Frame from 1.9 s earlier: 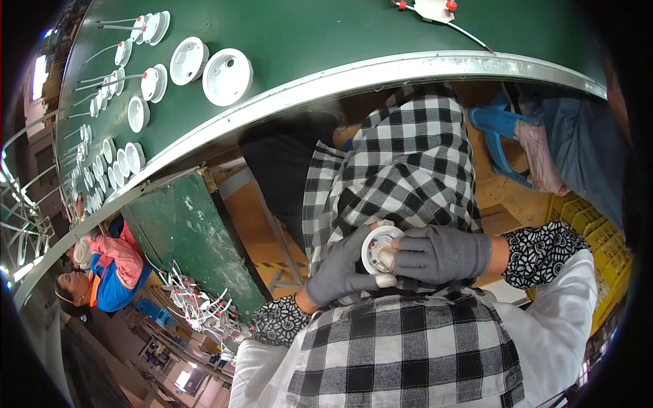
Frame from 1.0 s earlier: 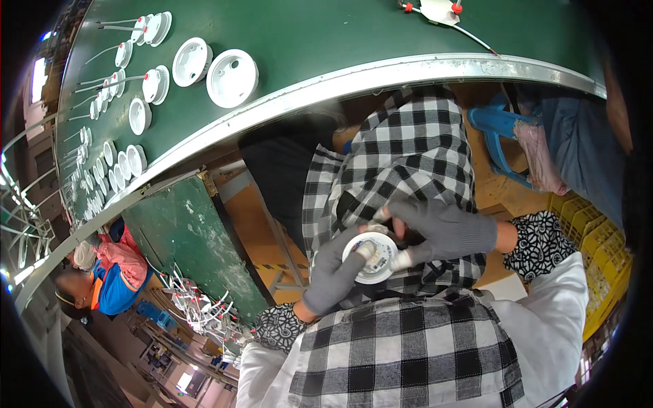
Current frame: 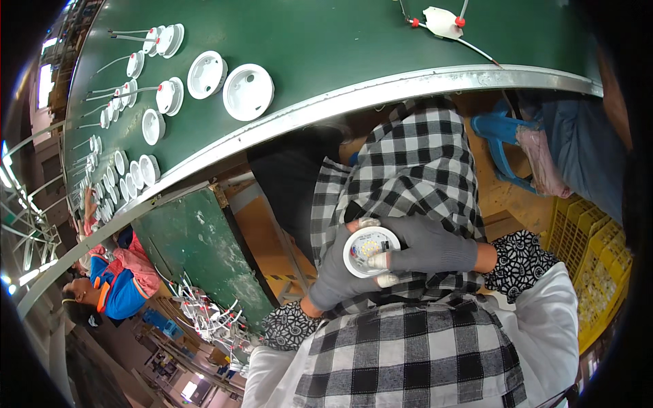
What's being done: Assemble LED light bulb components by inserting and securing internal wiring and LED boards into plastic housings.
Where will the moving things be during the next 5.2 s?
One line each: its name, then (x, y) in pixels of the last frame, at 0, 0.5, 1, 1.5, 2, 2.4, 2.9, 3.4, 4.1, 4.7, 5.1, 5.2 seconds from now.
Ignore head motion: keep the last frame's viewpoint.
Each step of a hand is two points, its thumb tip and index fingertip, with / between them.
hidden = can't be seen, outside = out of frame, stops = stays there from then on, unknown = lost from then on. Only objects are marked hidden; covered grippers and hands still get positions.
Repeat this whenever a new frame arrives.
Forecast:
white round housing with LED board and wire: (371, 252) (379, 259) (380, 259) (447, 60) outside outside stops
LED board with white wire: (442, 22) (442, 22) (442, 22) (442, 22) (446, 27) (447, 29) (494, 51) (429, 162) (504, 233) (479, 191) outside hidden
left hand: (395, 287)/(371, 223) (401, 286)/(373, 231) (401, 287)/(380, 228) (334, 240)/(281, 187) (410, 207)/(391, 173) (422, 43)/(396, 1) (445, 46)/outside (340, 154)/(367, 174) (427, 277)/(436, 252) (464, 252)/(480, 201) (341, 280)/(341, 188) (321, 258)/(294, 173)
right hand: (380, 257)/(361, 230) (379, 253)/(368, 241) (381, 256)/(364, 238) (461, 74)/(434, 29) outside (465, 24)/(467, 9) (506, 63)/(504, 47) (442, 182)/(419, 153) (510, 253)/(482, 250) (466, 180)/(453, 193) unknown

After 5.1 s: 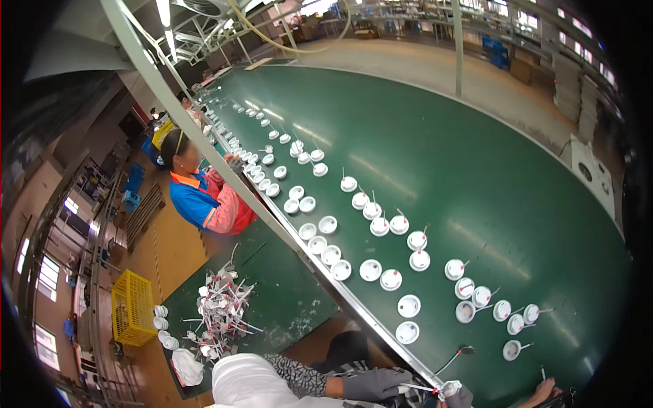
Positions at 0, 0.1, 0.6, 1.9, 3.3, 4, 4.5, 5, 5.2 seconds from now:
LED board with white wire: (450, 389) (462, 384) (475, 385) (472, 386) outside (425, 364) (426, 356) (417, 365) (412, 369)
white round plastic housing: (407, 333) (407, 333) (407, 333) (440, 339) (439, 339) (446, 355) (440, 352) (429, 360) (426, 364)
left hand: (402, 392)/(411, 383) (396, 387)/(407, 374) (392, 384)/(399, 379) (425, 334)/(428, 326) (424, 365)/(434, 317) (418, 371)/(445, 330) (410, 367)/(440, 324) (388, 362)/(407, 356) (386, 364)/(404, 361)
right hand: (446, 393)/(443, 395) (458, 391)/(452, 392) (464, 388)/(463, 388) (469, 385)/(469, 382) (476, 401)/(474, 402) (429, 372)/(437, 351) (404, 375)/(466, 334) (401, 381)/(455, 342) (393, 385)/(449, 347)

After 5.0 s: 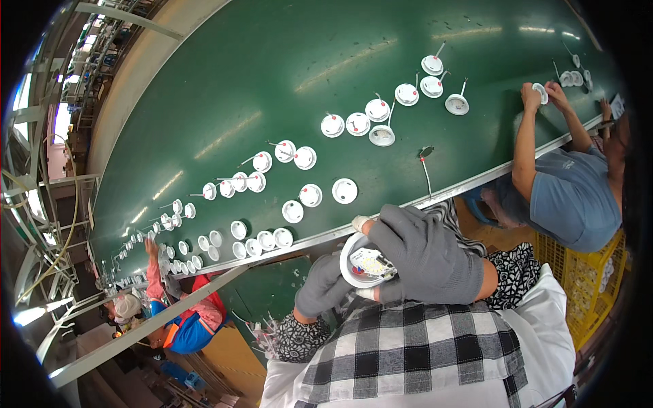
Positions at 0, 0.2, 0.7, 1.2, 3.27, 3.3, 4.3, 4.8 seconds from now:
LED board with white wire: (371, 263) (374, 269) (402, 266) hidden (368, 309) (367, 308) (362, 293) (338, 274)
white round plastic housing: (366, 260) (368, 265) (391, 267) (412, 280) (371, 308) (371, 307) (364, 292) (339, 276)
left hand: (358, 279)/(365, 256) (357, 286)/(367, 264) (388, 292)/(388, 276) (397, 303)/(398, 293) (382, 335)/(381, 277) (382, 335)/(382, 277) (384, 321)/(363, 261) (364, 301)/(332, 248)
right hand: (376, 290)/(365, 222) (377, 298)/(368, 229) (398, 301)/(381, 233) (409, 304)/(394, 275) (394, 312)/(383, 312) (392, 307)/(381, 309) (358, 287)/(357, 279) (348, 286)/(337, 253)

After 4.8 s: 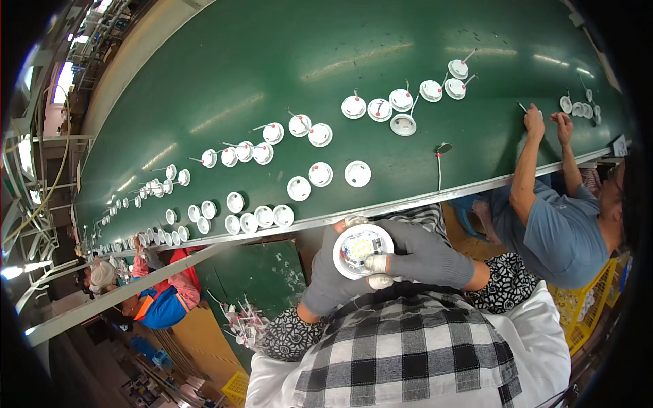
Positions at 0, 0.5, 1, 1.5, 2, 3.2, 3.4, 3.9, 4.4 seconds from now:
LED board with white wire: (362, 250) (361, 246) (336, 241) (315, 248) (356, 230) (382, 215) (395, 192) (415, 148) hidden
white round plastic housing: (363, 252) (362, 246) (332, 239) (304, 245) (356, 226) (374, 207) (412, 160) (416, 140) (392, 151)
white round plastic housing: (357, 173) (357, 173) (357, 173) (357, 173) (357, 173) (357, 173) (357, 173) (360, 173) (343, 187)
left hand: (388, 282)/(356, 221) (387, 274)/(357, 217) (362, 267)/(334, 213) (327, 287)/(331, 217) (382, 270)/(361, 204) (340, 247)/(325, 190) (344, 204)/(326, 177) (376, 185)/(365, 157) (360, 193)/(353, 176)
right hand: (376, 263)/(361, 227) (372, 252)/(361, 230) (333, 242)/(332, 225) (310, 242)/(326, 245) (366, 226)/(365, 222) (385, 214)/(381, 209) (421, 171)/(420, 157) (418, 151)/(413, 154) (408, 163)/(398, 152)

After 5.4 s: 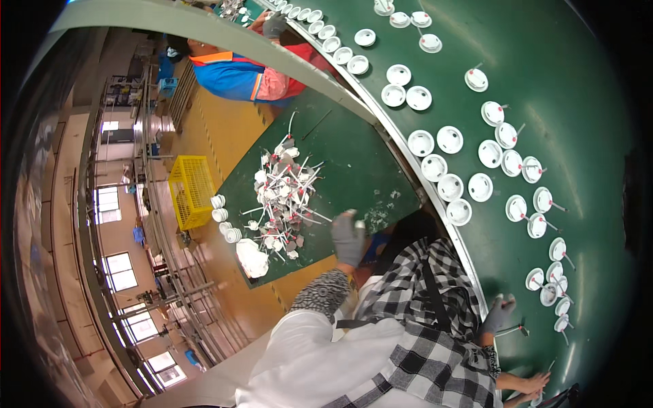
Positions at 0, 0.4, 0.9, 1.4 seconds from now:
LED board with white wire: hidden hidden (240, 194) (412, 201)
left hand: (366, 224)/(361, 210) (316, 181)/(310, 173) (241, 193)/(244, 194) (412, 204)/(415, 213)
right hand: (502, 296)/(511, 295) (486, 271)/(490, 267) (479, 269)/(480, 265) (474, 262)/(467, 249)

